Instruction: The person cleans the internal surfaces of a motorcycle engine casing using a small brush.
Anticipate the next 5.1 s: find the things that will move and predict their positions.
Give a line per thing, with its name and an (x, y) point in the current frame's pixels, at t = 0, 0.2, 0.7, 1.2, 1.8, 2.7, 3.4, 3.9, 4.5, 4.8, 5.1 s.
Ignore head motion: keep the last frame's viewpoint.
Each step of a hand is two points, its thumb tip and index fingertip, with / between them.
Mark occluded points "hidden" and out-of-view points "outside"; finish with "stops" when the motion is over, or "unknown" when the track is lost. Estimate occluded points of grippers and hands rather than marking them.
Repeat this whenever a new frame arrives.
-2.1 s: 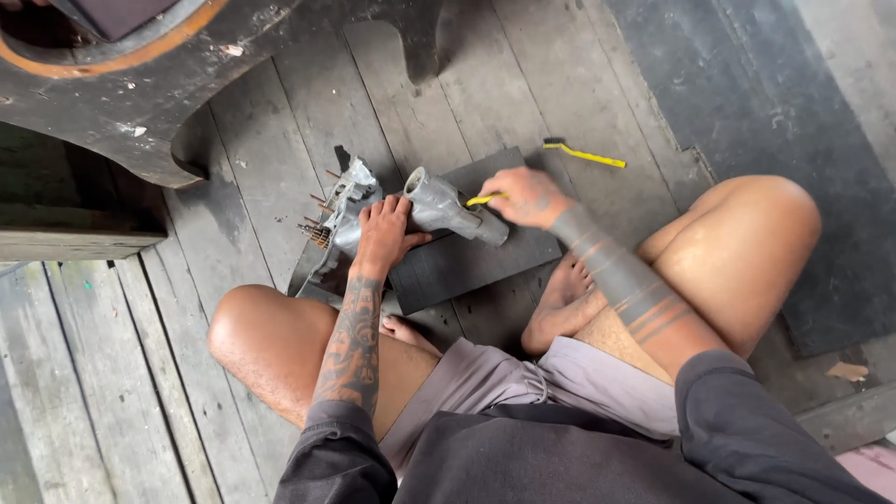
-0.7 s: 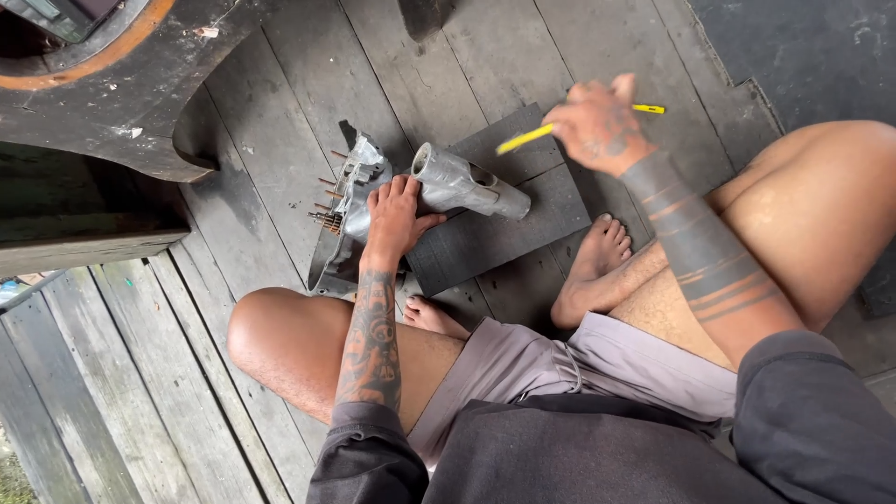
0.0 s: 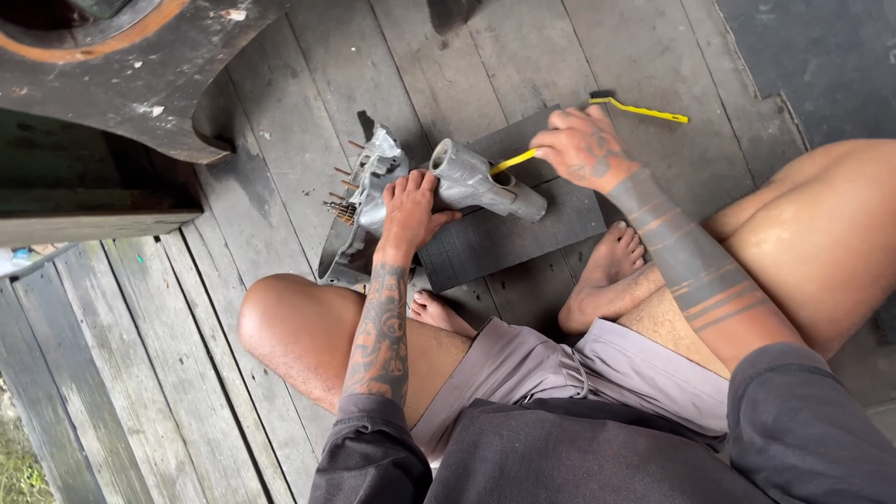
small yellow-handled brush: (521, 158) (516, 162) (521, 167) (517, 162) (523, 164) (511, 177) (531, 170) (520, 173) (528, 169) (514, 178) (514, 179)
right hand: (535, 153)/(538, 151) (531, 156)/(537, 156) (533, 164)/(533, 159) (531, 160)/(525, 159) (547, 153)/(543, 152) (525, 174)/(526, 181) (556, 159)/(549, 167) (533, 166)/(531, 173) (545, 167)/(544, 165) (527, 177)/(523, 173) (525, 184)/(521, 172)

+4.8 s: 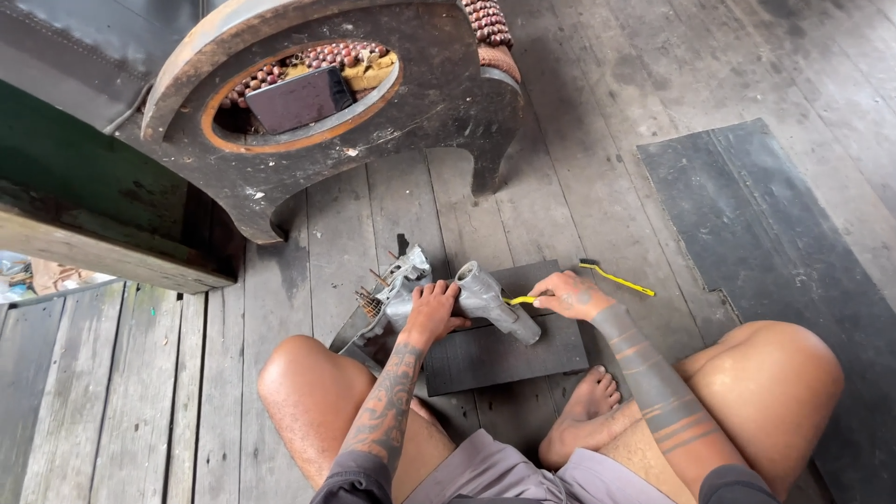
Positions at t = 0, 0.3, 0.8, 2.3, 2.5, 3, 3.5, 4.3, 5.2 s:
small yellow-handled brush: (525, 300) (526, 300) (527, 300) (526, 299) (516, 305) (532, 302) (546, 311) (526, 309) (518, 311)
right hand: (536, 300)/(532, 299) (534, 304)/(531, 296) (541, 303)/(534, 293) (551, 312)/(536, 295) (531, 314)/(522, 293) (553, 306)/(536, 300) (576, 312)/(555, 309) (544, 311)/(531, 310) (528, 312)/(519, 311)

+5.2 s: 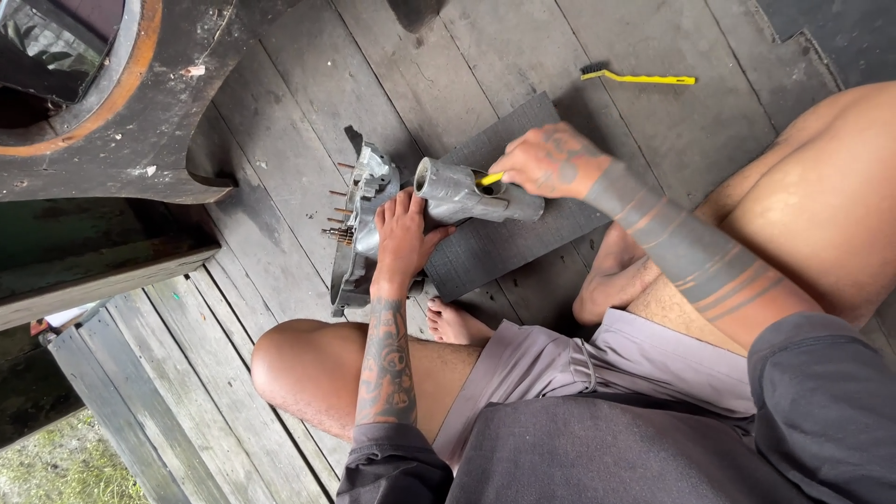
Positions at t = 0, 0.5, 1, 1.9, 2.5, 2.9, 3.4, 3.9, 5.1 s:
small yellow-handled brush: (494, 178) (507, 163) (505, 166) (511, 172) (510, 180) (514, 177) (541, 160) (511, 180) (641, 187)
small yellow-handled brush: (640, 78) (640, 78) (640, 78) (640, 78) (640, 78) (640, 78) (640, 78) (640, 78) (598, 116)
right hand: (506, 176)/(497, 175) (532, 151)/(523, 151) (529, 154)/(518, 156) (531, 158)/(522, 160) (528, 175)/(520, 174) (539, 170)/(531, 171) (563, 147)/(561, 154) (535, 176)/(522, 171) (633, 115)/(623, 108)

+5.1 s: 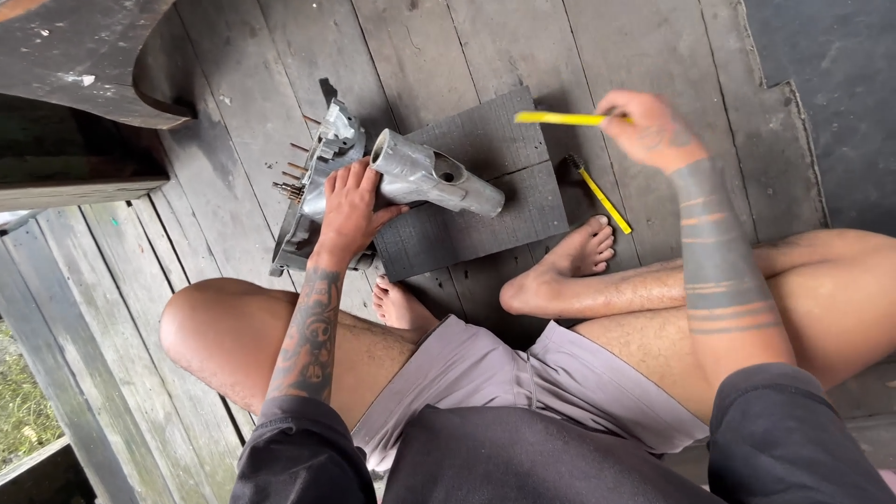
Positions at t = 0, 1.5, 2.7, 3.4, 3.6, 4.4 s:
small yellow-handled brush: (571, 119) (463, 181) (458, 186) (466, 197) (424, 213) (432, 198)
left hand: (406, 209)/(381, 163) (428, 210)/(397, 164) (368, 262)/(348, 207) (420, 220)/(368, 150) stops
right hand: (609, 125)/(601, 116) (502, 168)/(498, 166) (500, 156)/(506, 163) (508, 164)/(516, 164) (439, 195)/(441, 185) (448, 185)/(449, 188)

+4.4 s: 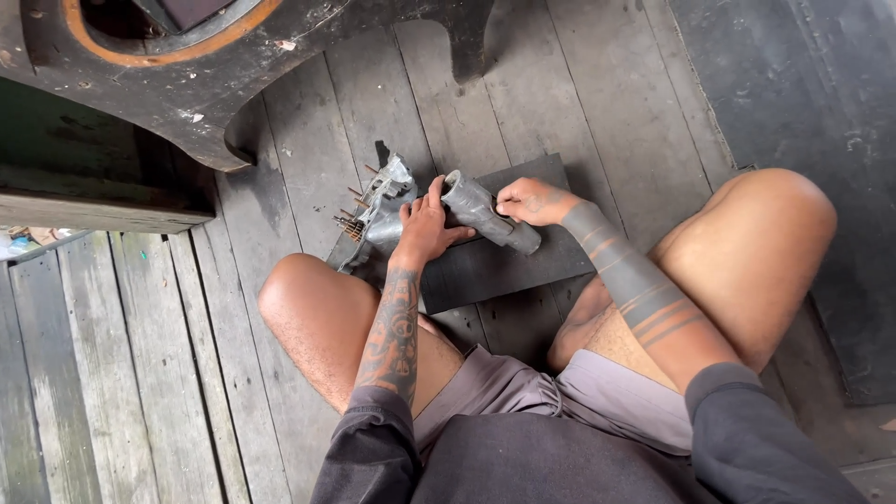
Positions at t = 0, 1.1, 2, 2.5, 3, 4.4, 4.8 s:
small yellow-handled brush: (500, 206) (529, 193) (538, 197) (527, 204) (557, 181) (532, 193) (519, 197)
right hand: (502, 208)/(500, 214) (556, 178)/(549, 181) (561, 192)/(557, 186) (543, 205)/(543, 202) (579, 179)/(576, 176) (547, 192)/(543, 187) (522, 200)/(517, 195)

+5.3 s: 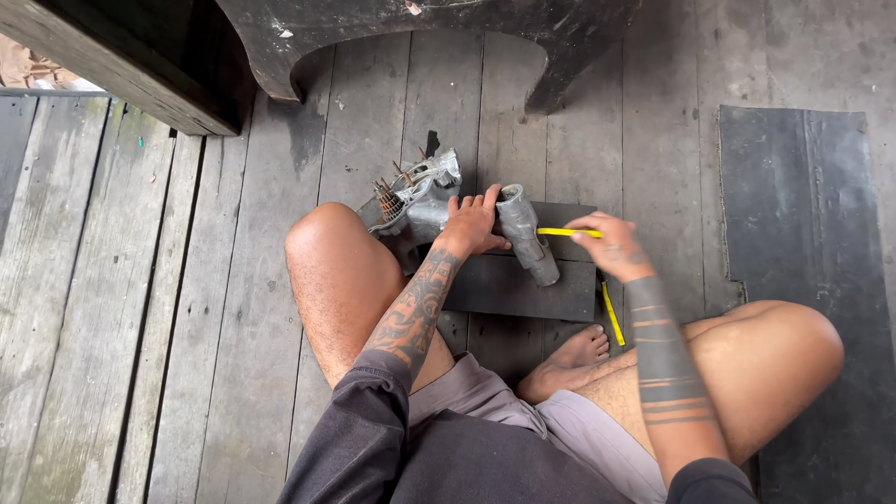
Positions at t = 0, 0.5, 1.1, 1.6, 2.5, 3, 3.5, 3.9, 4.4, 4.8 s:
small yellow-handled brush: (567, 232) (578, 227) (573, 231) (566, 246) (549, 238) (557, 238) (552, 236) (550, 236) (559, 234) (544, 236)
right hand: (575, 237)/(570, 231) (589, 235)/(585, 226) (591, 238)/(575, 228) (603, 248)/(583, 241) (555, 243)/(550, 236) (568, 240)/(559, 233) (559, 244)/(553, 232) (559, 243)/(551, 232) (580, 237)/(568, 229) (544, 240)/(533, 232)

